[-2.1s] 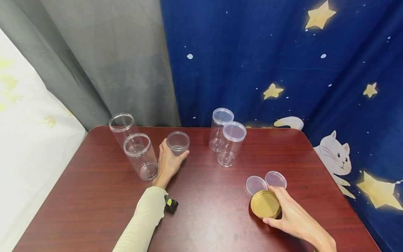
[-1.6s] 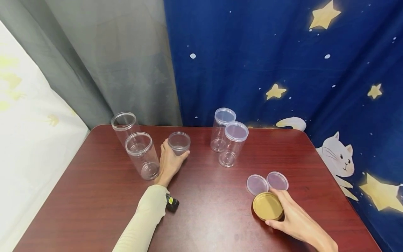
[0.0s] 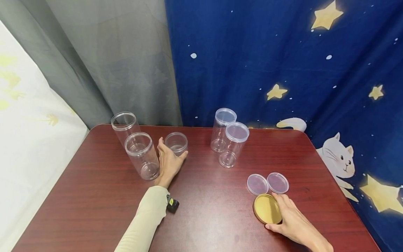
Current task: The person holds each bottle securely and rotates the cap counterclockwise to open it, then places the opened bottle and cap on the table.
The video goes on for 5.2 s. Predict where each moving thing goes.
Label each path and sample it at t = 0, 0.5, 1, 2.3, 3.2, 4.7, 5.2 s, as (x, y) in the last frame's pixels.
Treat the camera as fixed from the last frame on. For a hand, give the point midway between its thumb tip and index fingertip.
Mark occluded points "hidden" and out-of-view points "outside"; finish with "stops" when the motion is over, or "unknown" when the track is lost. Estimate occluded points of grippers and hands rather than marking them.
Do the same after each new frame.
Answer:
tall clear plastic jar: (232, 147) (232, 147) (232, 147) (232, 147) (233, 147) (220, 148) (217, 150)
clear plastic screw lid: (237, 132) (237, 132) (237, 132) (237, 131) (238, 132) (226, 134) (224, 137)
left hand: (170, 145) (177, 145) (197, 143) (227, 145) (231, 145) (216, 147) (213, 149)
right hand: (265, 210) (265, 211) (264, 212) (264, 211) (263, 211) (263, 208) (261, 192)

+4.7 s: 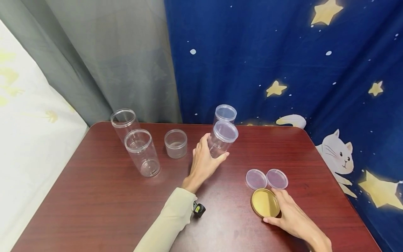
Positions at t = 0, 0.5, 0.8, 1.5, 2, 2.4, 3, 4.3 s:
tall clear plastic jar: (220, 145) (216, 147) (217, 152) (215, 160) (210, 164) (210, 165) (209, 169) (208, 174)
clear plastic screw lid: (225, 131) (223, 134) (227, 140) (232, 152) (231, 156) (233, 159) (233, 162) (231, 170)
left hand: (215, 144) (213, 146) (214, 151) (215, 160) (213, 163) (213, 164) (216, 166) (216, 173)
right hand: (262, 204) (260, 188) (253, 183) (240, 165) (231, 158) (227, 155) (225, 156) (220, 172)

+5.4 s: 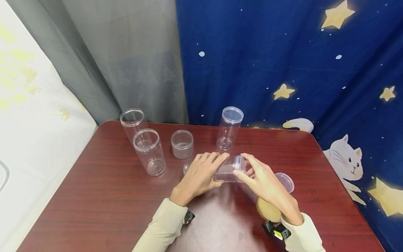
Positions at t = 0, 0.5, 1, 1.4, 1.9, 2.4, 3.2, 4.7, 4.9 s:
right hand: (234, 164) (232, 166) (229, 170) (229, 173) (231, 168) stops

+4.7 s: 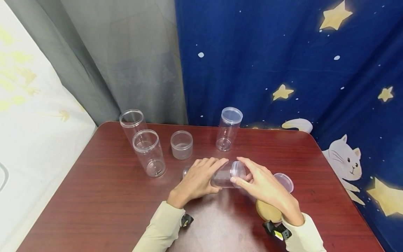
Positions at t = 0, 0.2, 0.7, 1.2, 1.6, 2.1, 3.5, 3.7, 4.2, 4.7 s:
tall clear plastic jar: (213, 174) (213, 174) (213, 174) (213, 175) (212, 175) (212, 175) (197, 161) (194, 160) (188, 159) (181, 161)
clear plastic screw lid: (239, 174) (238, 173) (237, 172) (238, 173) (238, 174) (238, 173) (264, 161) (268, 160) (270, 162) (269, 164)
left hand: (220, 175) (220, 175) (219, 174) (220, 174) (220, 175) (220, 175) (196, 160) (192, 159) (185, 158) (177, 159)
right hand: (231, 170) (230, 170) (230, 170) (230, 172) (232, 168) (229, 170) (260, 160) (264, 160) (267, 162) (267, 164)

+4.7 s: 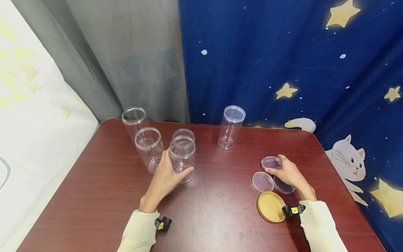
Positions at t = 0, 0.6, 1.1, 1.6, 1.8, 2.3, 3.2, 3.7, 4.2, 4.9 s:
tall clear plastic jar: (230, 129) (230, 129) (230, 129) (230, 129) (230, 129) (230, 129) (230, 128) (230, 134) (229, 143) (231, 155)
clear plastic screw lid: (234, 113) (234, 113) (234, 113) (234, 113) (234, 113) (234, 113) (234, 114) (235, 119) (235, 129) (242, 140)
left hand: (179, 157) (175, 152) (194, 146) (226, 149) (226, 143) (224, 136) (226, 127) (228, 131) (228, 141) (230, 152)
right hand: (269, 163) (269, 166) (268, 166) (268, 167) (268, 166) (268, 167) (268, 167) (268, 167) (269, 165) (262, 151)

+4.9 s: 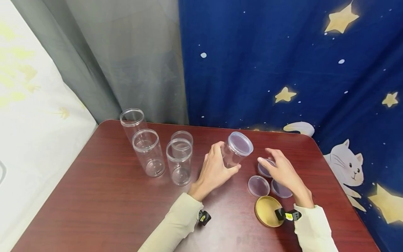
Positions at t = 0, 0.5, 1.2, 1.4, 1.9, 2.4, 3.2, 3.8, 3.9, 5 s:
tall clear plastic jar: (229, 158) (229, 166) (223, 174) (223, 174) (223, 176) (223, 177) (223, 176) (221, 176) (222, 176) (222, 179)
clear plastic screw lid: (241, 143) (247, 154) (248, 162) (247, 163) (246, 164) (246, 166) (246, 167) (247, 167) (247, 167) (246, 171)
left hand: (229, 155) (233, 162) (232, 169) (232, 170) (231, 171) (230, 173) (230, 172) (231, 171) (231, 172) (230, 176)
right hand: (260, 154) (250, 151) (242, 158) (241, 160) (239, 162) (238, 165) (240, 164) (241, 165) (241, 165) (241, 169)

